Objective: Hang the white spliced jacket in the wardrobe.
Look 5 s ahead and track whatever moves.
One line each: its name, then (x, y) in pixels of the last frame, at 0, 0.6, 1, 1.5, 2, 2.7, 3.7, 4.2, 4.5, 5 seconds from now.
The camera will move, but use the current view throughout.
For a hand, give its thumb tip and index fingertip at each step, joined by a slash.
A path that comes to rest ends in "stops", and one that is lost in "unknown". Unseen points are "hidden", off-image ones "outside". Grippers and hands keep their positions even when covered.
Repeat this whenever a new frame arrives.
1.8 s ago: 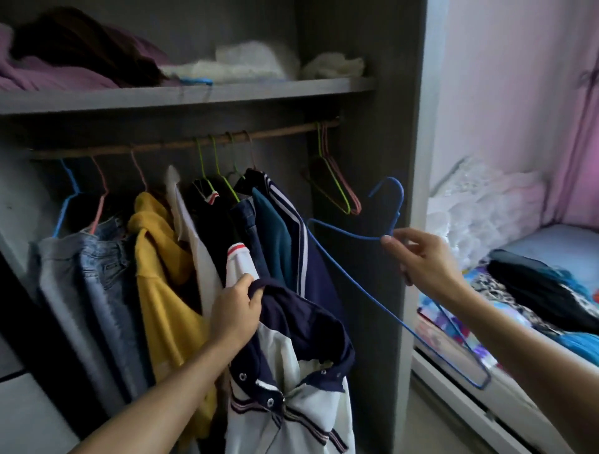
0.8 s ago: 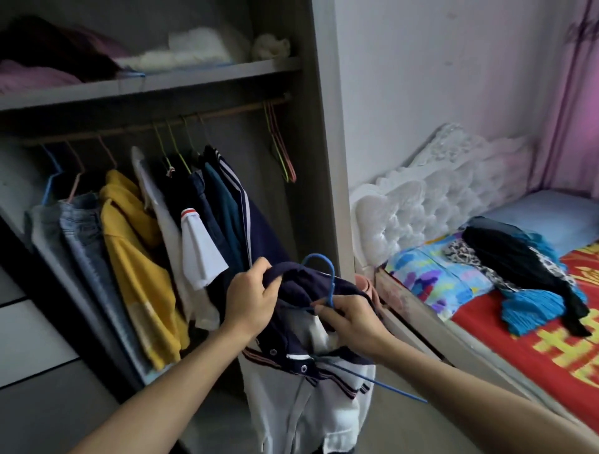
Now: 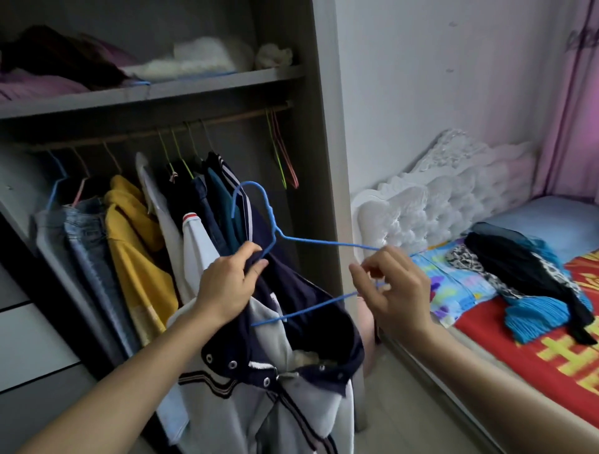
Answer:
white jacket with navy collar: (271, 384) (252, 373) (268, 369) (293, 373) (268, 377) (304, 371) (334, 346) (349, 334) (357, 310) (342, 267)
blue wire hanger: (290, 267) (289, 257) (248, 279) (258, 289) (263, 305) (262, 280) (310, 248) (328, 223) (298, 207) (244, 170)
left hand: (268, 258)/(260, 252) (254, 257)/(251, 246) (216, 279)/(215, 261) (245, 262)/(236, 268) (278, 294)/(252, 307) (244, 270)/(225, 295) (242, 245)/(252, 232) (276, 220)/(270, 226) (244, 215)/(244, 224) (240, 194)/(244, 186)
right hand: (356, 261)/(365, 271) (306, 306)/(321, 300) (343, 290)/(331, 281) (366, 289)/(348, 283) (364, 278)/(342, 277) (314, 268)/(313, 247) (337, 234)/(358, 254) (354, 223)/(361, 239) (339, 211)/(337, 199) (294, 195)/(290, 176)

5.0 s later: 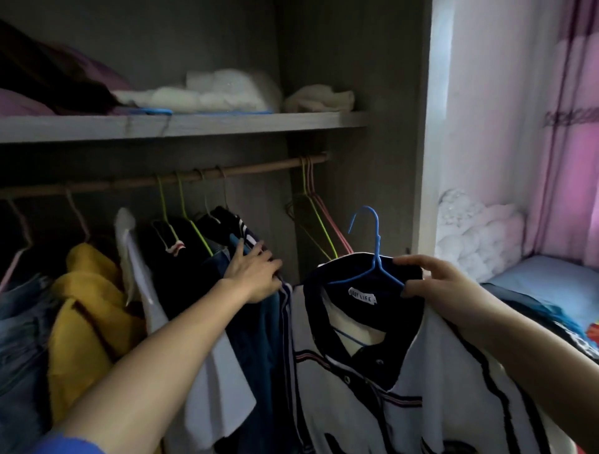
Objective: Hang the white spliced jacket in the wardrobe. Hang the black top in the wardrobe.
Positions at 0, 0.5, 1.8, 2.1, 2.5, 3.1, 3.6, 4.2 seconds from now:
white jacket with navy collar: (407, 374) (335, 297) (232, 340) (253, 337) (284, 385) (284, 385) hidden hidden
blue wire hanger: (374, 276) (291, 178) (153, 205) (165, 213) (182, 206) hidden hidden hidden
bunch of blue, teal and white garments: (234, 314) (211, 307) (83, 339) (88, 350) (143, 381) hidden hidden hidden
left hand: (279, 276)/(279, 261) (229, 293)/(222, 291) (86, 272)/(66, 283) (99, 276)/(94, 265) (233, 291)/(231, 292) (566, 446)/(554, 439) (590, 379)/(581, 378) (558, 333)/(550, 332)
right hand: (402, 297)/(388, 265) (297, 195)/(290, 186) (181, 231)/(183, 214) (195, 232)/(215, 206) (300, 294)/(301, 294) outside outside outside

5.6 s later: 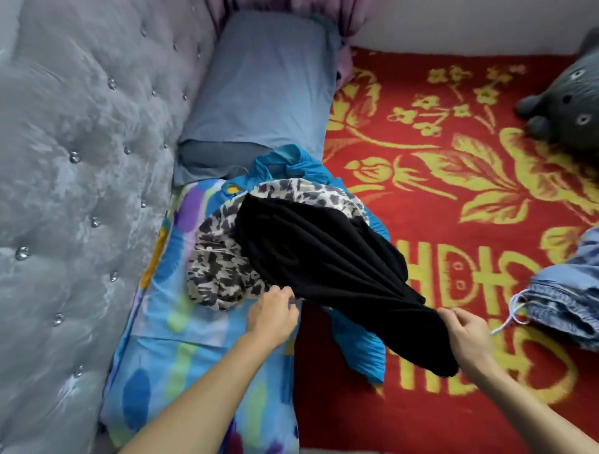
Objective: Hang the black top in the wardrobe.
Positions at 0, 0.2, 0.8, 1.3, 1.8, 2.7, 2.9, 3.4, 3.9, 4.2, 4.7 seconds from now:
black long-sleeved top: (342, 271) (400, 311) (415, 314) (481, 349) outside hidden hidden hidden hidden hidden hidden
left hand: (293, 299)/(292, 294) (319, 301)/(316, 287) (351, 301)/(349, 301) (405, 319)/(426, 306) outside unknown
right hand: (440, 310)/(450, 336) (507, 364)/(508, 386) (393, 354)/(395, 324) (457, 293)/(459, 260) outside unknown

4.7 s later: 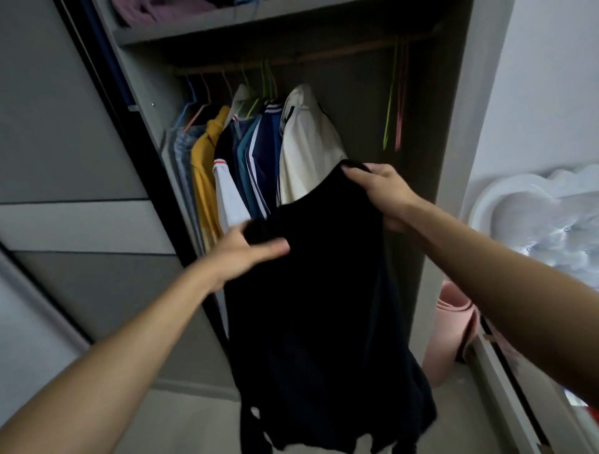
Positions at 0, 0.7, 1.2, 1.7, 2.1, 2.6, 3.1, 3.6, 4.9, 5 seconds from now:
black long-sleeved top: (323, 314) (315, 224) (293, 244) (282, 262) (302, 273) (297, 257) (281, 240) (270, 251) (280, 181) (280, 181)
green wire hanger: (388, 110) (388, 110) (388, 110) (388, 110) (388, 110) (388, 110) (388, 110) (388, 110) (384, 107) (379, 99)
left hand: (286, 244)/(278, 228) (310, 145)/(315, 142) (270, 161)/(272, 155) (245, 236)/(257, 224) (304, 227)/(307, 206) (274, 196)/(277, 181) (258, 182)/(259, 185) (253, 204)/(263, 200) (277, 132)/(280, 141) (275, 133)/(277, 140)
right hand: (341, 170)/(341, 182) (377, 200)/(377, 208) (331, 306)/(326, 309) (300, 189)/(302, 182) (312, 204)/(298, 185) (366, 252)/(371, 251) (313, 200)/(313, 193) (312, 181)/(310, 188) (384, 94)/(390, 93) (381, 81)/(387, 81)

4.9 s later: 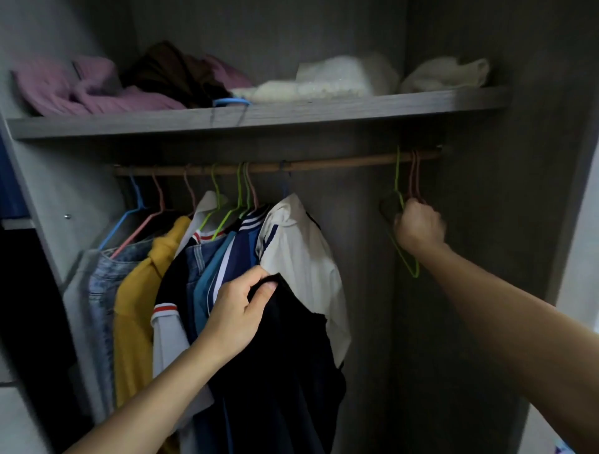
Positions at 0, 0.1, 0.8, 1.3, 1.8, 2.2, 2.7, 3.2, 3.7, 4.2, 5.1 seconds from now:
black long-sleeved top: (281, 370) (280, 368) outside outside outside outside outside outside outside outside outside
green wire hanger: (401, 229) (397, 222) (381, 438) outside outside outside outside outside outside outside outside
left hand: (273, 279)/(277, 293) (269, 279)/(272, 293) (226, 348)/(231, 357) (237, 366)/(216, 398) (299, 448)/outside outside/(270, 453) outside (268, 420)/(245, 403) outside outside outside
right hand: (401, 216)/(407, 215) (400, 203)/(405, 202) (395, 368)/(391, 400) outside outside outside outside outside outside outside outside

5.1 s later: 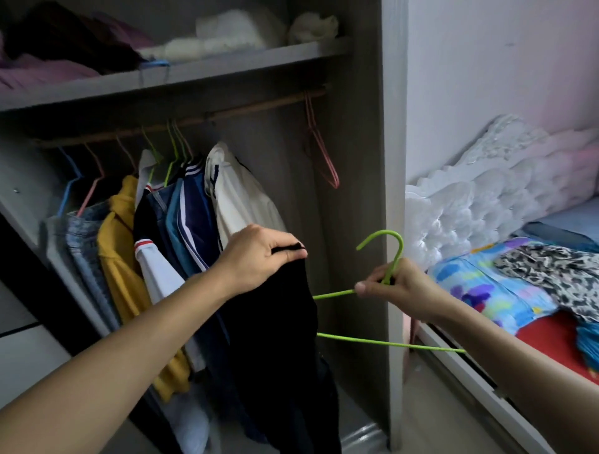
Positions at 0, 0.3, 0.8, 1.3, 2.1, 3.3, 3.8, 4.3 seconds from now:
black long-sleeved top: (281, 351) (255, 350) (234, 353) (249, 322) (226, 323) (264, 303) (248, 291) (288, 326)
green wire hanger: (379, 314) (357, 327) (339, 320) (349, 307) (356, 305) (384, 310) (351, 302) (345, 280)
left hand: (308, 250)/(308, 235) (319, 241)/(319, 244) (262, 239)/(225, 251) (229, 224)/(219, 222) (226, 207)/(219, 208) (226, 175)/(230, 185) (244, 154)/(230, 174) (294, 238)/(267, 236)
right hand: (356, 286)/(360, 296) (319, 314)/(310, 295) (314, 284)/(315, 303) (355, 265)/(338, 279) (346, 286)/(348, 302) (372, 278)/(363, 295) (325, 254)/(345, 284) (324, 231)/(322, 248)

